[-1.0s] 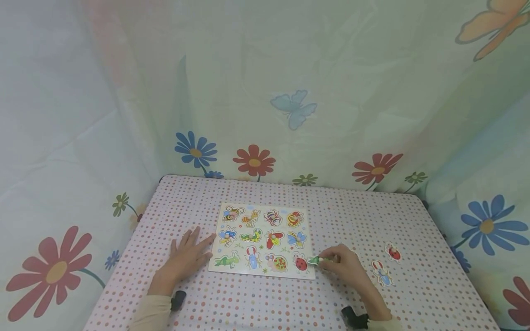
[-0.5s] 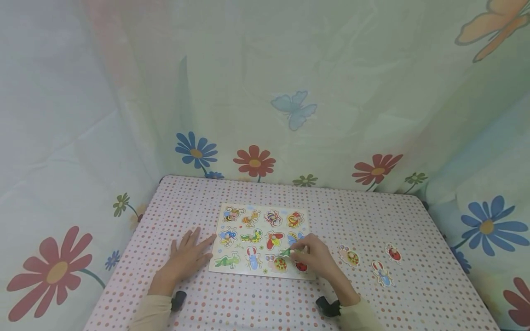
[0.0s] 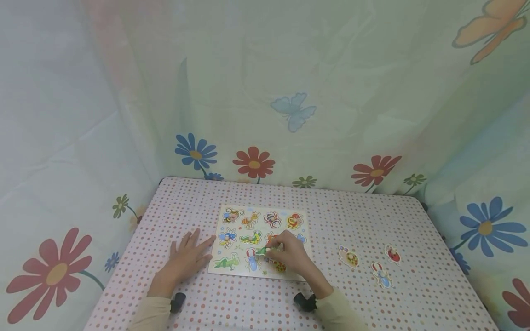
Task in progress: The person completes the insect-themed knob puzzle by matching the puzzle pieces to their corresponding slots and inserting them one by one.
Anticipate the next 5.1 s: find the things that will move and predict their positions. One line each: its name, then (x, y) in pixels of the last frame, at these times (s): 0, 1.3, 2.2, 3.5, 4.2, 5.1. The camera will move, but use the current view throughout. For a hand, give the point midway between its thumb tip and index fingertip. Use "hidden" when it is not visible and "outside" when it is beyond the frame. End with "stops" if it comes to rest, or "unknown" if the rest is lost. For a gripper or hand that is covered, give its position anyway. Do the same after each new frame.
green grasshopper puzzle piece: (262, 251) (223, 261) stops
right hand: (278, 251) (236, 262) (236, 263) (292, 245) (351, 244) (398, 262)

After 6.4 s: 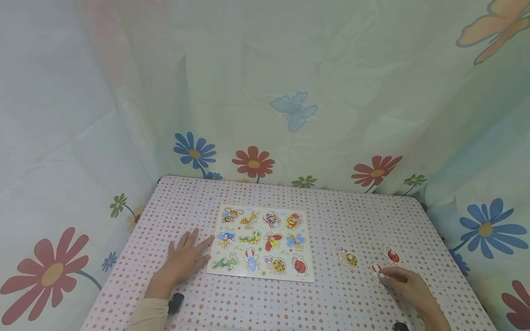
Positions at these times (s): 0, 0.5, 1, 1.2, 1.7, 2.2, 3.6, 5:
blue and red stag beetle puzzle piece: (380, 275) (378, 274) (359, 264) (342, 260) (314, 253) (289, 253) (250, 261) (251, 261)
right hand: (391, 273) (389, 272) (371, 263) (354, 258) (327, 254) (302, 255) (261, 260) (267, 254)

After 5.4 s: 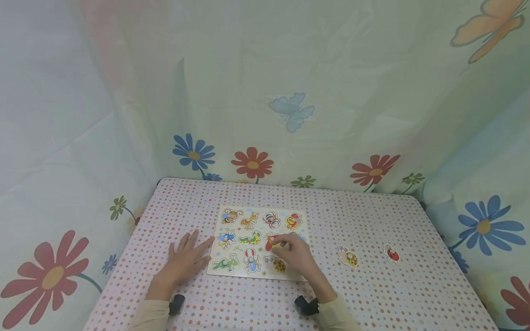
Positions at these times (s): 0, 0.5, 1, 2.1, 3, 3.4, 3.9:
yellow and pink snail puzzle piece: (349, 257) (349, 257) hidden (347, 257) (345, 256) (336, 255) (311, 254)
right hand: (284, 248) (315, 243) (347, 242) (363, 256) (361, 255) (351, 254) (326, 256)

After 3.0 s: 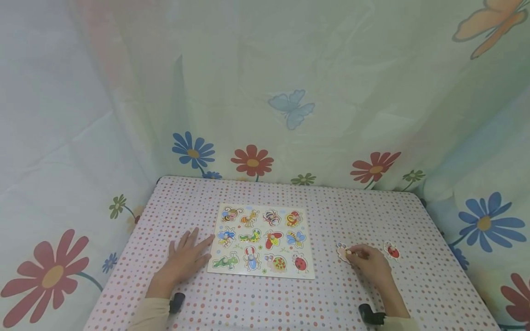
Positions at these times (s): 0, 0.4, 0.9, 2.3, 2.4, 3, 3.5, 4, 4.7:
yellow and pink snail puzzle piece: (345, 254) (336, 253) (311, 252) (274, 263) stops
right hand: (361, 253) (351, 252) (326, 254) (288, 263) (287, 263) (287, 263) (287, 264) (287, 264) (319, 242)

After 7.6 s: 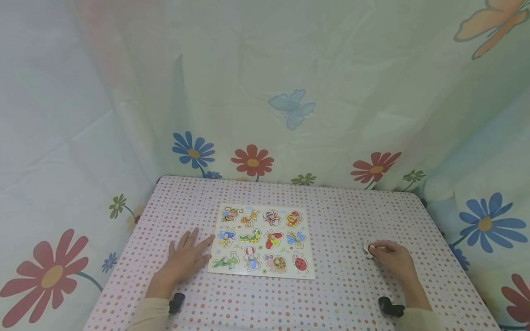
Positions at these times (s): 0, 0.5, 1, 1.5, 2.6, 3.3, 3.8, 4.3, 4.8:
red ladybug puzzle piece: (371, 250) (342, 248) (319, 251) (302, 255) (299, 262) stops
right hand: (383, 247) (354, 246) (330, 249) (315, 256) (310, 261) stops

